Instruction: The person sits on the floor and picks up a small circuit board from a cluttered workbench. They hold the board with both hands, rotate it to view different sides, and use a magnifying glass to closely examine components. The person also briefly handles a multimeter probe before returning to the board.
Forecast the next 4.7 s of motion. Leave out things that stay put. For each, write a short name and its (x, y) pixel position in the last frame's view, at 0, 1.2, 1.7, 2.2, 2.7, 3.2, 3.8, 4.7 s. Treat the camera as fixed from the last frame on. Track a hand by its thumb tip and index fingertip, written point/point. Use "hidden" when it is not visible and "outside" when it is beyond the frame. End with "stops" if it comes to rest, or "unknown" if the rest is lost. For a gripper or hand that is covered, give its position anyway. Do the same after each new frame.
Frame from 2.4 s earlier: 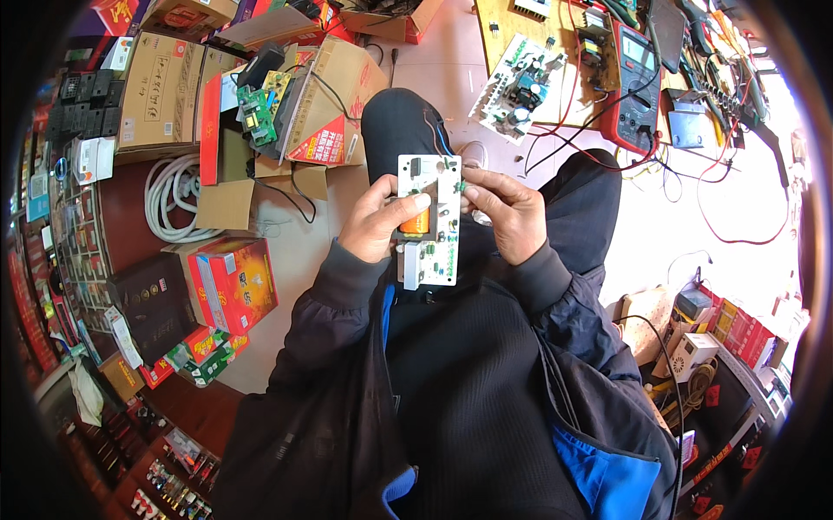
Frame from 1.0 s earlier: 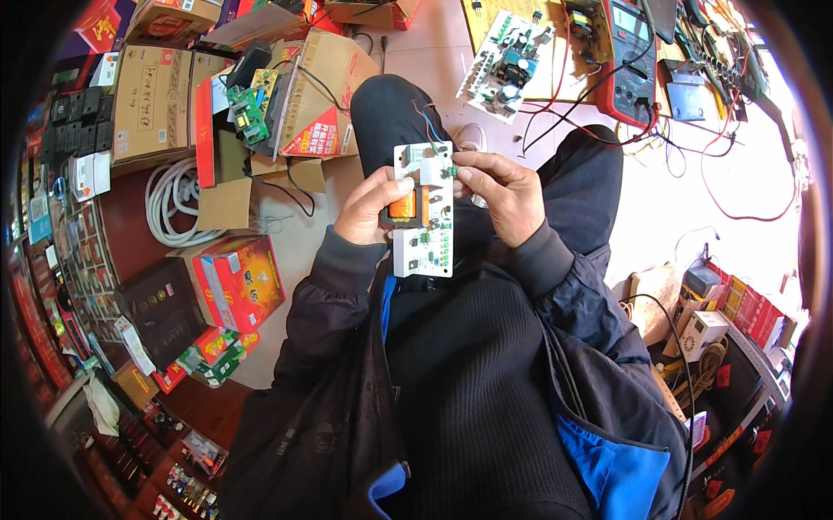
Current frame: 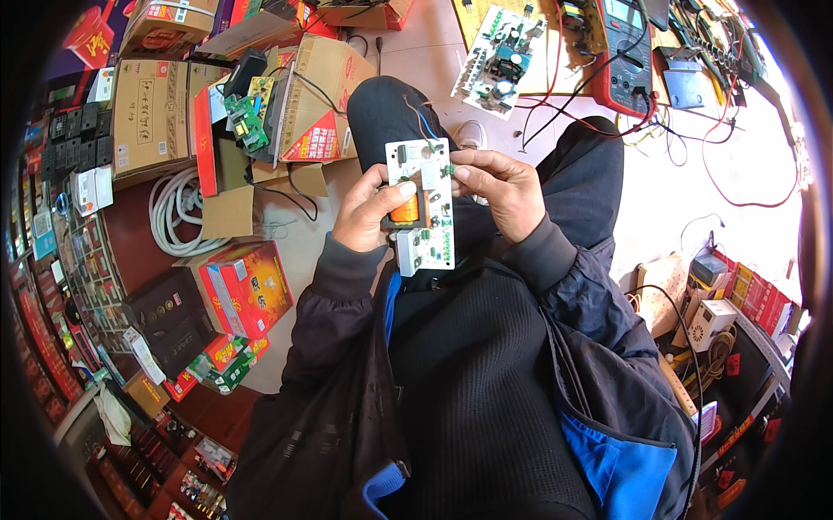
white circuit board with orange transformer: (420, 205) (427, 206) (420, 208) (417, 199) (412, 196) stops
tiny green electronic component: (449, 170) (448, 171) (460, 168) (462, 163) (467, 163) (476, 164) (470, 165) (469, 162)
left hand: (404, 184)/(411, 174) (399, 184)/(426, 170) (384, 183)/(420, 173) (391, 171)/(412, 169) (398, 172)/(401, 163) (425, 191)/(402, 168) (417, 187)/(398, 169) (405, 181)/(397, 167)
right hand: (464, 170)/(453, 158) (463, 171)/(452, 162) (468, 168)/(457, 156) (475, 162)/(465, 159) (478, 165)/(471, 161) (476, 169)/(474, 152) (475, 169)/(472, 153) (478, 167)/(464, 149)

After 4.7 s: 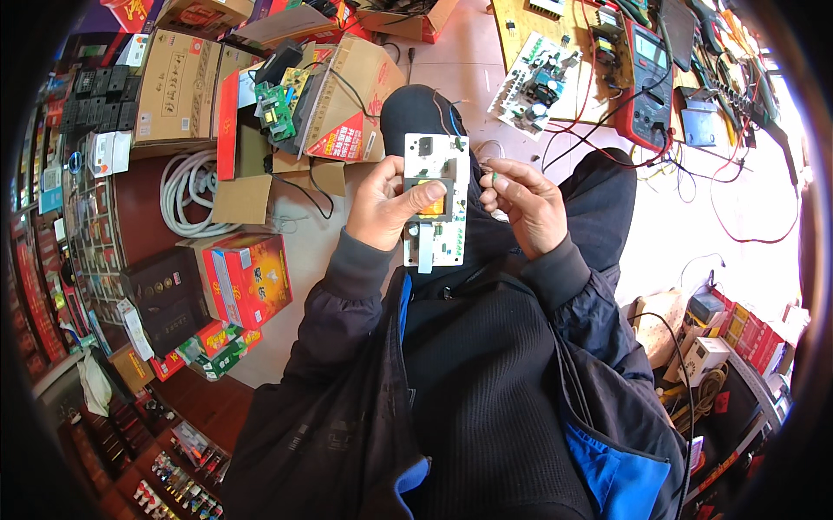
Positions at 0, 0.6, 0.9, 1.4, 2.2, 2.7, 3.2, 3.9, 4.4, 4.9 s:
white circuit board with orange transformer: (435, 200) (436, 201) (434, 204) (438, 204) (443, 208) (447, 214) (446, 212) (445, 212) (435, 211) (436, 228)
left hand: (436, 186)/(427, 172) (415, 178)/(428, 169) (406, 175)/(432, 173) (423, 181)/(431, 173) (432, 182)/(436, 176) (425, 180)/(444, 183) (425, 181)/(441, 183) (424, 182)/(437, 181) (405, 182)/(430, 179) (397, 188)/(450, 184)
right hand: (503, 182)/(491, 163) (502, 182)/(490, 163) (501, 182)/(493, 165) (500, 182)/(494, 167) (496, 184)/(491, 169) (493, 186)/(488, 174) (495, 185)/(489, 173) (496, 185)/(494, 181) (492, 186)/(488, 179) (474, 200)/(469, 197)

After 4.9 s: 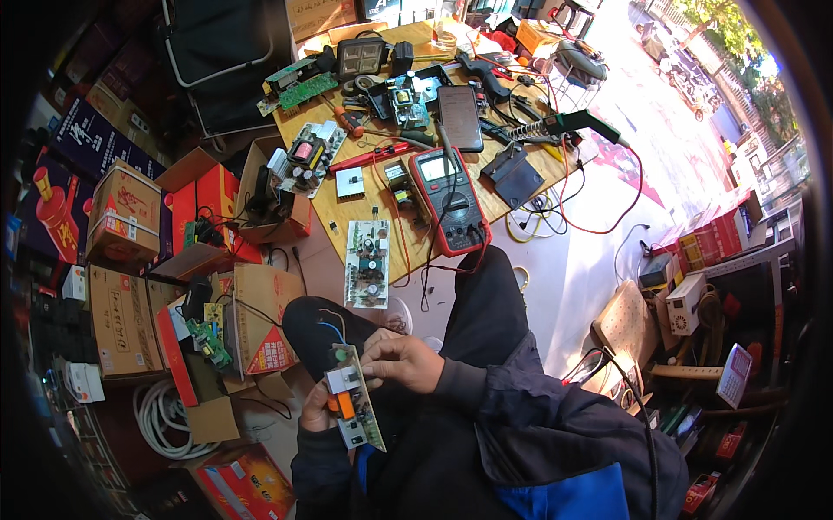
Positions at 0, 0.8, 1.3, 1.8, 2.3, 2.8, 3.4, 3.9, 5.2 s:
white circuit board with orange transformer: (354, 400) (337, 368) (311, 327) (320, 332) (316, 333) (313, 331) (312, 332) (306, 331) (354, 365)
left hand: (310, 386)/(351, 363) (289, 363)/(324, 341) (274, 319)/(303, 300) (282, 326)/(317, 304) (280, 326)/(314, 304) (279, 323)/(315, 300) (278, 325)/(304, 299) (274, 324)/(301, 302) (325, 363)/(348, 338)
right hand: (368, 370)/(364, 370) (383, 343)/(373, 338) (488, 238)/(501, 271) (533, 147)/(542, 183) (531, 178)/(545, 213) (565, 202)/(567, 233) (546, 221)/(548, 251) (535, 234)/(535, 253) (470, 339)/(486, 344)

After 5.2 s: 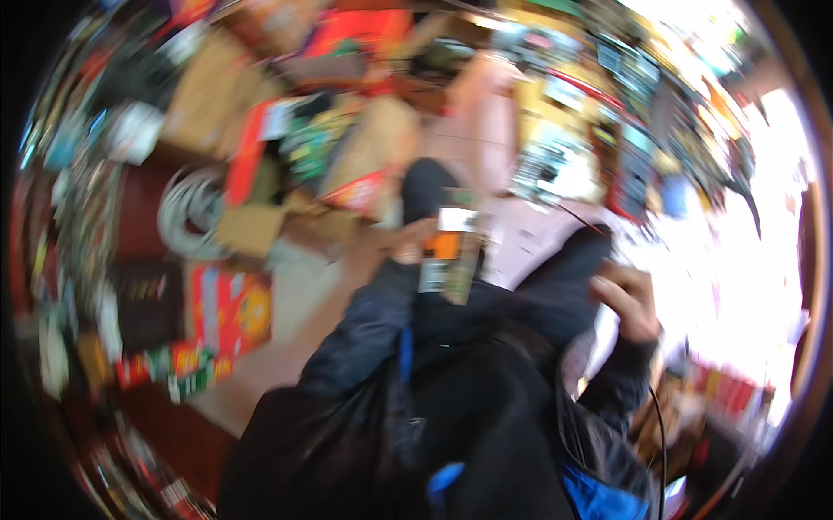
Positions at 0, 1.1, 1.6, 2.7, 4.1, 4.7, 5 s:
white circuit board with orange transformer: (452, 247) (416, 182) (409, 177) (415, 191) (457, 168) (460, 178) (465, 180)
gold-rimmed magnifying glass: (598, 275) (598, 275) (598, 275) hidden (549, 203) (500, 159) (506, 165)
left hand: (430, 228)/(459, 219) (401, 160)/(445, 160) (405, 143)/(435, 151) (401, 168)/(431, 169) (431, 135)/(453, 129) (442, 145)/(467, 151) (453, 156)/(463, 164)
right hand: (602, 284)/(602, 299) (654, 336)/(646, 340) (574, 310)/(581, 315) (570, 302)/(571, 302) (559, 237)/(545, 249) (514, 207)/(502, 210) (521, 208)/(507, 208)

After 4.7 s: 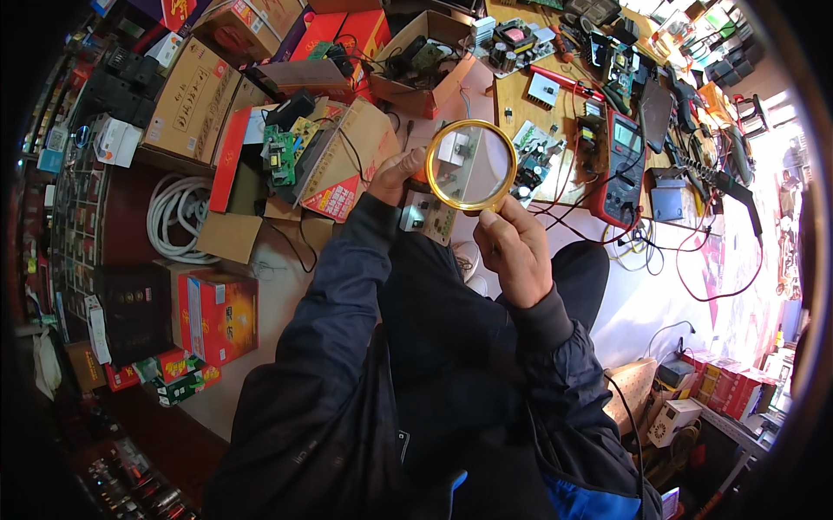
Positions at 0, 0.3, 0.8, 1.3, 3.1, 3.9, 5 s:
white circuit board with orange transformer: (436, 185) (441, 187) (435, 187) (430, 189) (429, 188) (386, 220) (388, 216)
gold-rimmed magnifying glass: (471, 165) (479, 171) (484, 176) (481, 182) (479, 185) (522, 183) (440, 208)
left hand: (416, 149)/(445, 156) (427, 161)/(441, 170) (422, 162)/(436, 171) (415, 160)/(434, 165) (407, 160)/(431, 161) (349, 184)/(417, 175) (369, 191)/(434, 176)
right hand: (488, 216)/(476, 219) (496, 217)/(482, 217) (499, 224)/(483, 221) (496, 235)/(479, 227) (493, 239)/(479, 230) (499, 242)/(496, 216) (447, 267)/(447, 242)

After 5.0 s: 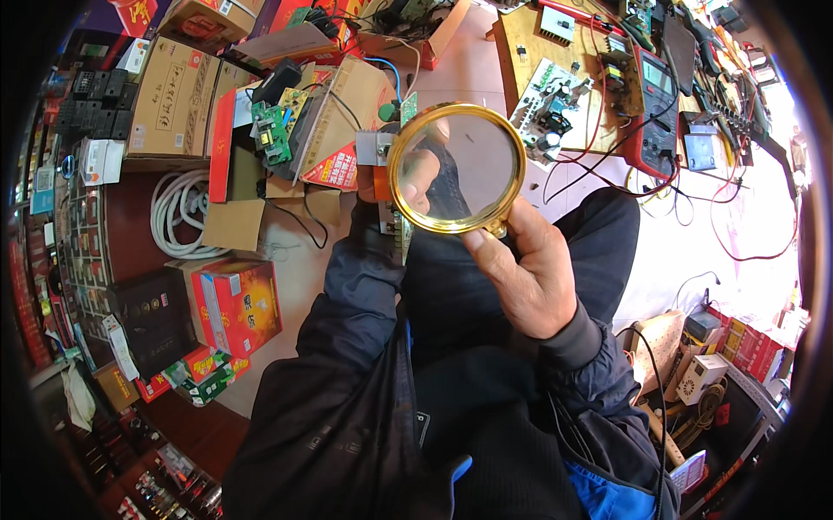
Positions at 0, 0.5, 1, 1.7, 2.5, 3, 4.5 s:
white circuit board with orange transformer: (396, 182) (392, 182) (393, 182) (393, 186) (395, 186) (396, 187) (424, 239)
gold-rimmed magnifying glass: (457, 169) (448, 162) (450, 165) (450, 167) (451, 170) (452, 170) (539, 169)
left hand: (369, 156)/(443, 129) (355, 148)/(442, 130) (366, 150)/(445, 135) (364, 151)/(441, 139) (365, 179)/(442, 140) (368, 183)/(446, 143) (386, 198)/(474, 191)
right hand: (473, 239)/(469, 208) (463, 229)/(464, 208) (465, 230)/(464, 207) (468, 233)/(468, 212) (468, 236)/(467, 211) (469, 237)/(468, 212) (519, 224)/(507, 207)

